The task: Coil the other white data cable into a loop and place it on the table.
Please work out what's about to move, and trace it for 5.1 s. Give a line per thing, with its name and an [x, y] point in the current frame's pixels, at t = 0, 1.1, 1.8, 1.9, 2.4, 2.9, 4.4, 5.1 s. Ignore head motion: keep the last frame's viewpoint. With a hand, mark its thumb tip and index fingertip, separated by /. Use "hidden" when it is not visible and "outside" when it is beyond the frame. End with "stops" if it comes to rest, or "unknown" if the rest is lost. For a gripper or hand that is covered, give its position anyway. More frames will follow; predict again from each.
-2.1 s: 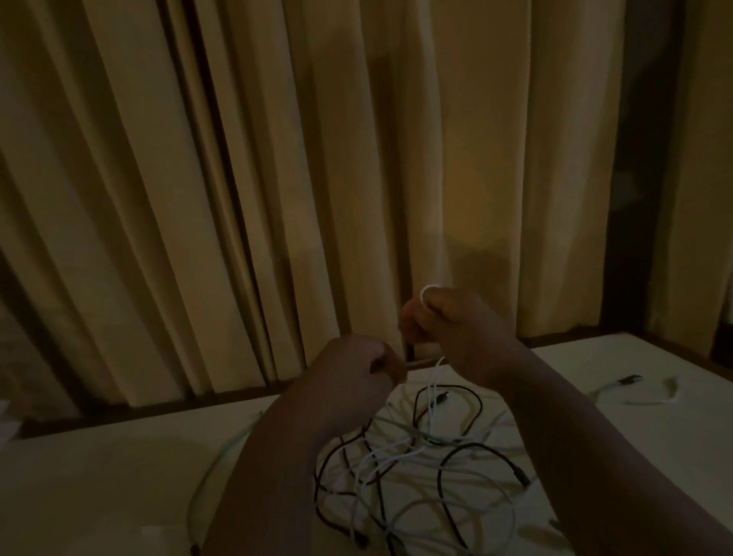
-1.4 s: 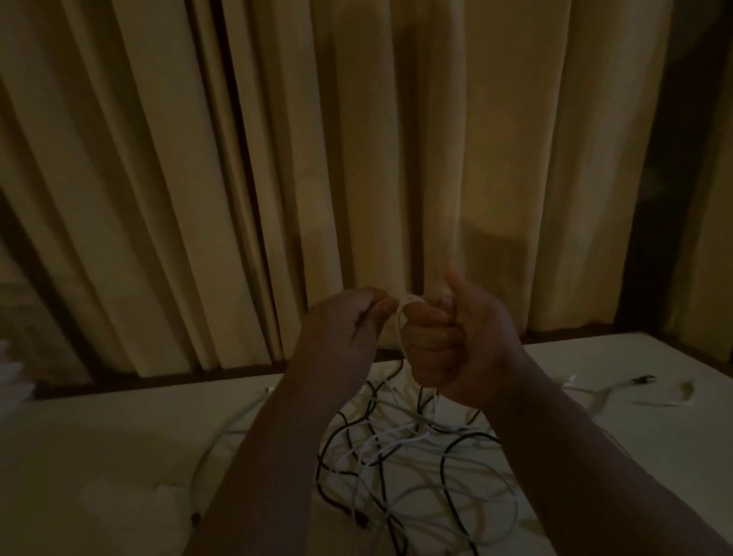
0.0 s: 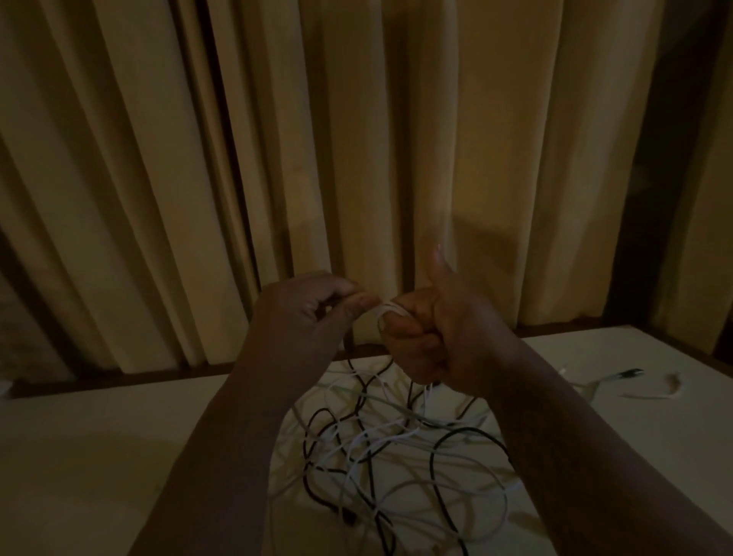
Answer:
white data cable: [389, 312] [407, 334] [394, 289] [403, 296] [433, 293] [400, 346] [384, 332] [390, 326]
left hand: [370, 292]/[372, 300] [385, 323]/[384, 344] [387, 296]/[402, 321] [391, 305]/[403, 333] [385, 333]/[390, 349] [377, 318]/[382, 329] [384, 317]/[382, 295] [384, 320]/[389, 294]
right hand: [433, 238]/[418, 324] [410, 278]/[402, 325] [479, 228]/[430, 283] [504, 230]/[445, 265] [442, 247]/[411, 291] [390, 295]/[384, 347] [389, 292]/[384, 317] [392, 296]/[398, 323]

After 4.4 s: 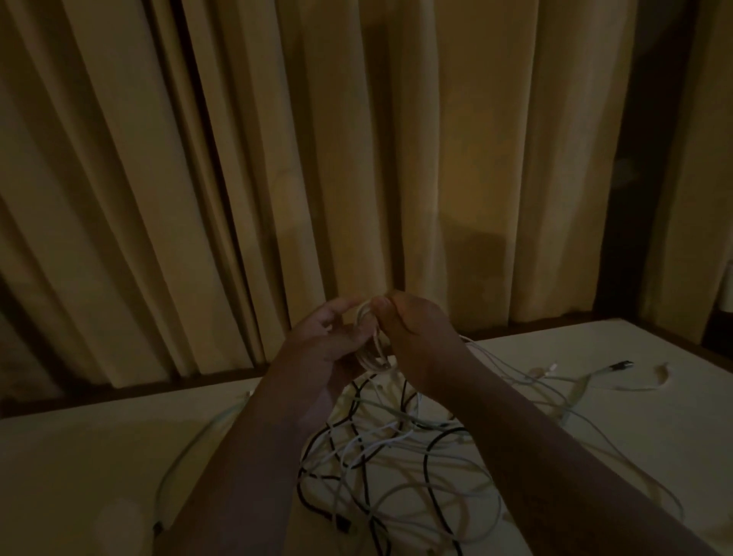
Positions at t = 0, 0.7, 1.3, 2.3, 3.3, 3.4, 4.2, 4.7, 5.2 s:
white data cable: [371, 336] [377, 329] [387, 352] [367, 309] [379, 324] [381, 322] [358, 335] [357, 328] [358, 295]
left hand: [370, 321]/[368, 299] [371, 323]/[375, 297] [349, 321]/[360, 318] [353, 308]/[360, 297] [373, 324]/[381, 313] [379, 331]/[379, 315] [346, 338]/[351, 336] [336, 335]/[339, 330] [320, 303]/[339, 297]
right hand: [375, 295]/[372, 321] [379, 299]/[386, 325] [386, 320]/[398, 349] [384, 292]/[381, 324] [387, 300]/[388, 316] [390, 302]/[394, 317] [373, 333]/[363, 326] [377, 319]/[369, 312] [385, 281]/[370, 297]

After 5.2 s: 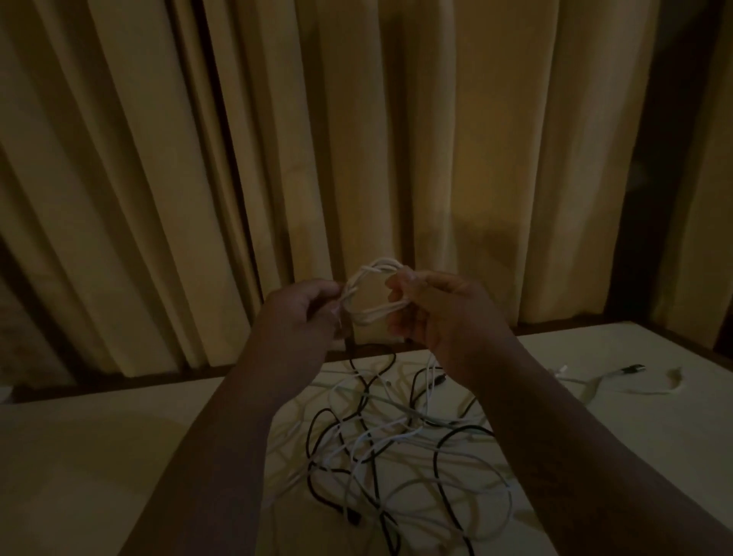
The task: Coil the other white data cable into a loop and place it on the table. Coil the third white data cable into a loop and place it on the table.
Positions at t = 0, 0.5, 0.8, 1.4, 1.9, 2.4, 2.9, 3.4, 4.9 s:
white data cable: [374, 290] [349, 301] [360, 304] [388, 302] [595, 414] outside outside outside outside
left hand: [336, 297]/[355, 291] [314, 291]/[326, 299] [324, 288]/[337, 281] [358, 309]/[361, 299] [560, 416]/[574, 406] outside outside outside [645, 545]/[616, 516]
right hand: [403, 276]/[386, 292] [365, 310]/[361, 312] [388, 316]/[387, 324] [416, 298]/[407, 305] [656, 414]/[653, 426] outside outside outside outside

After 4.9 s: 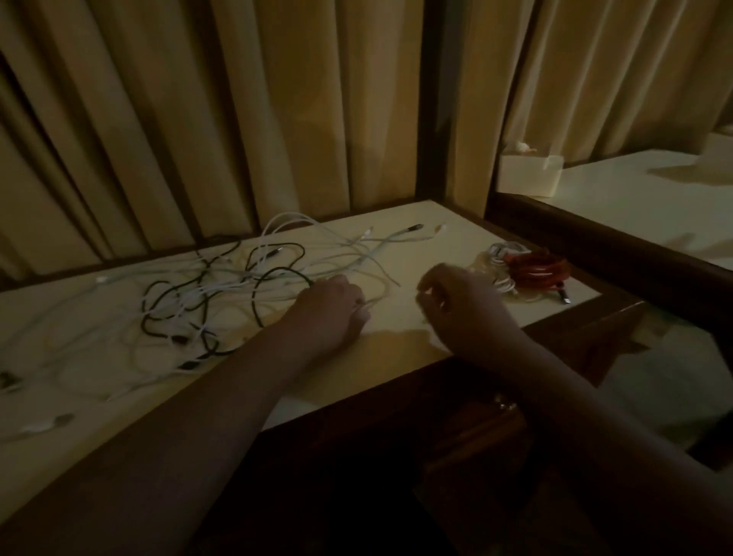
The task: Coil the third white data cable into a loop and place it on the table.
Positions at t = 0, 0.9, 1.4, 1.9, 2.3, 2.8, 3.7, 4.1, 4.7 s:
white data cable: [376, 302] [257, 239] [156, 135] [156, 143] [146, 154] [252, 162] [201, 178] [203, 133] [232, 154]
left hand: [370, 307]/[364, 300] [197, 219]/[203, 184] [176, 150]/[169, 111] [112, 134]/[133, 152] [114, 129]/[134, 150] [241, 182]/[255, 196] [177, 161]/[176, 158] [185, 152]/[202, 180] [204, 198]/[206, 208]
right hand: [416, 295]/[416, 289] [258, 224]/[243, 241] [167, 151]/[165, 170] [209, 187]/[190, 191] [175, 205]/[169, 213] [241, 109]/[234, 113] [193, 131]/[219, 197] [263, 75]/[240, 123] [238, 107]/[210, 146]

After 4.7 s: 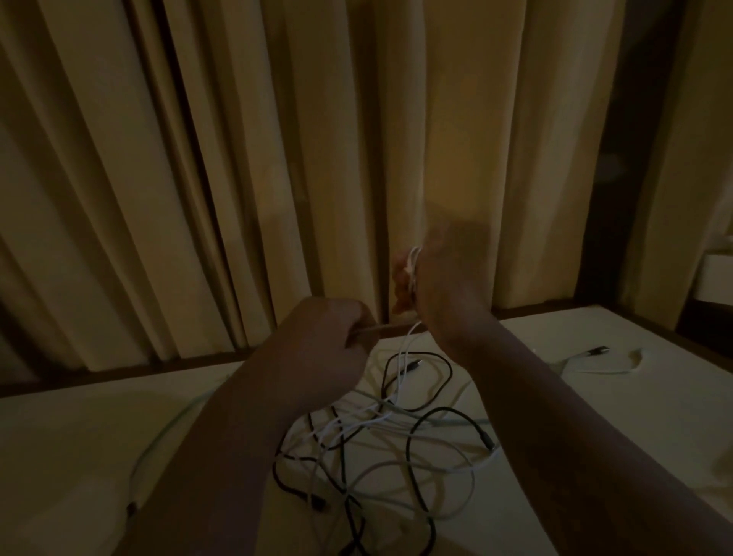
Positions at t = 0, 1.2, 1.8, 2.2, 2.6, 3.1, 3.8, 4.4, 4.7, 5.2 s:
white data cable: [412, 277] [441, 255] [387, 326] [374, 281] [431, 254] [386, 331] [391, 283] [409, 280] [387, 339] [377, 285]
left hand: [374, 329]/[377, 343] [396, 320]/[398, 345] [342, 290]/[332, 314] [359, 283]/[373, 308] [394, 318]/[392, 342] [349, 313]/[352, 335] [382, 291]/[392, 318] [362, 334]/[355, 365] [349, 314]/[343, 346] [358, 276]/[375, 298]
right hand: [423, 222]/[385, 266] [503, 201]/[437, 226] [386, 254]/[387, 344] [449, 204]/[420, 265] [482, 193]/[418, 227] [373, 263]/[376, 341] [482, 199]/[434, 244] [407, 226]/[380, 277] [373, 271]/[374, 359] [443, 205]/[421, 266]

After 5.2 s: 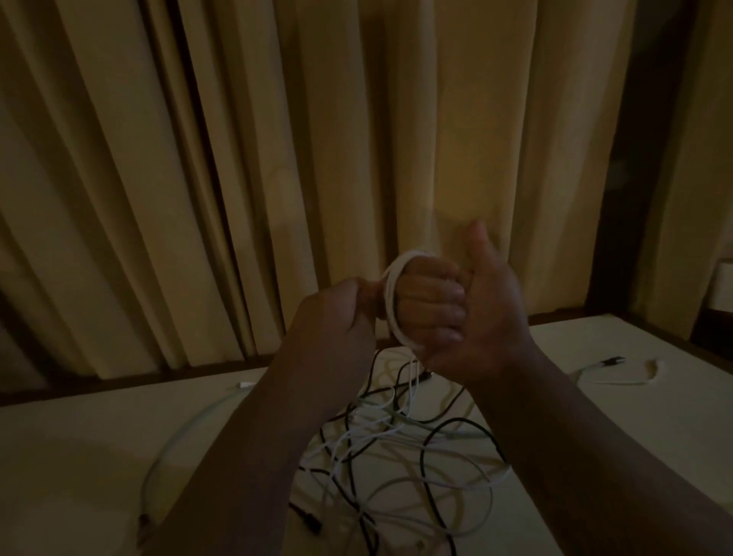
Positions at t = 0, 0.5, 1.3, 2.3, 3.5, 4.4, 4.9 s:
white data cable: [394, 296] [429, 272] [408, 342] [397, 324] [400, 312] [404, 308] [398, 324]
left hand: [375, 286]/[392, 309] [391, 324]/[394, 349] [370, 316]/[379, 326] [383, 311]/[401, 319] [390, 299]/[411, 307] [378, 303]/[376, 301] [336, 292]/[348, 291]
right hand: [459, 216]/[440, 277] [514, 215]/[435, 237] [397, 281]/[400, 362] [394, 269]/[416, 298] [406, 255]/[401, 309] [408, 259]/[409, 300] [411, 303]/[407, 334]

